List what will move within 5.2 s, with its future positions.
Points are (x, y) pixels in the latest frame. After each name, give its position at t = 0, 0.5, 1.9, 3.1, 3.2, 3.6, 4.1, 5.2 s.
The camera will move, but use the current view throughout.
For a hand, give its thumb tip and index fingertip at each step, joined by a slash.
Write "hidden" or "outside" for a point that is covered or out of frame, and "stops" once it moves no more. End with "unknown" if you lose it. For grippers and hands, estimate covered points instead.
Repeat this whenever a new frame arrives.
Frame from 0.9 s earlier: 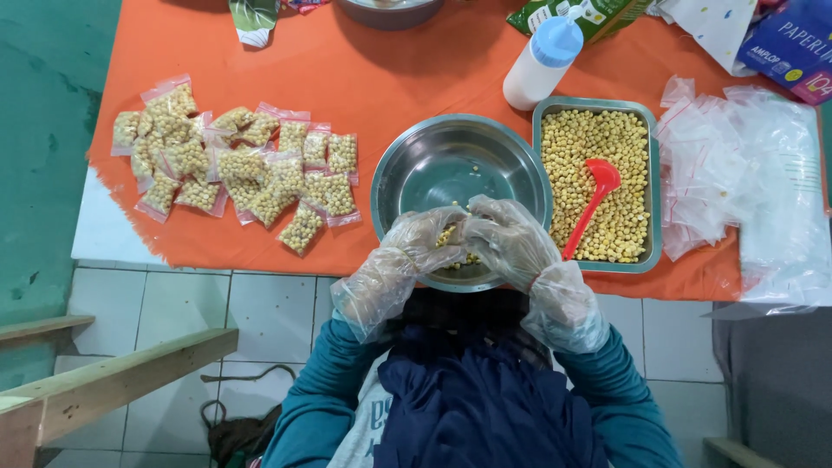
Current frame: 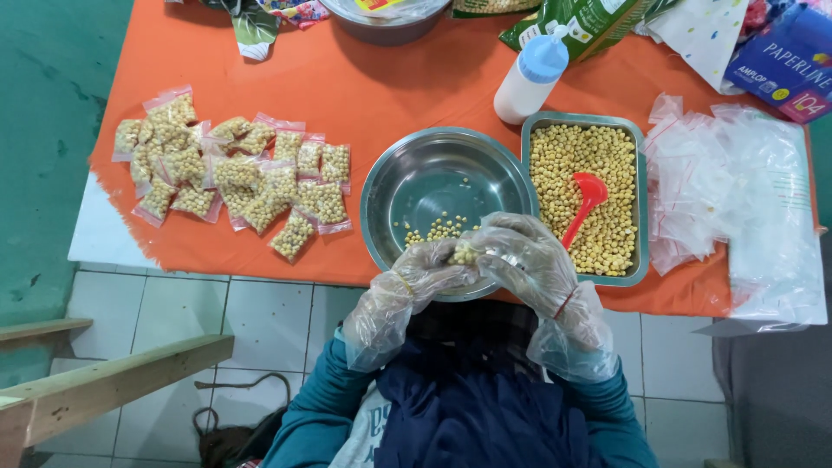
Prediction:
small clear zip bag of yellow beans: (464, 252) (473, 253) (468, 265) (472, 269) (472, 270) (471, 274) (470, 257) (473, 255)
left hand: (470, 269)/(475, 238) (478, 268)/(483, 241) (479, 260)/(480, 241) (468, 262)/(468, 256) (470, 264)/(470, 256) (465, 263)/(467, 256) (487, 278)/(468, 225) (458, 262)/(454, 222)
right hand: (479, 260)/(477, 238) (490, 258)/(486, 236) (479, 256)/(481, 246) (476, 260)/(480, 258) (471, 261)/(477, 260) (467, 264)/(472, 265) (478, 244)/(483, 236) (473, 263)/(489, 230)

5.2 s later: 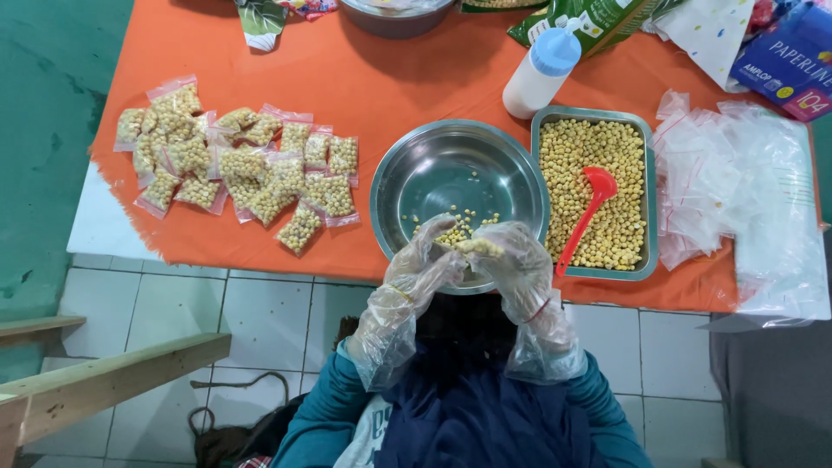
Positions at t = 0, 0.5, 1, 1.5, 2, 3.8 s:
small clear zip bag of yellow beans: (473, 250) (459, 252) (465, 260) (463, 247) (359, 182) (329, 158)
left hand: (459, 256)/(454, 217) (453, 238)/(445, 201) (464, 247)/(459, 201) (474, 257)/(465, 207) (352, 197)/(329, 167) (471, 233)/(464, 229)
right hand: (473, 258)/(488, 225) (478, 270)/(462, 256) (470, 242)/(473, 231) (460, 247)/(466, 229) (370, 182)/(370, 164) (526, 227)/(497, 219)

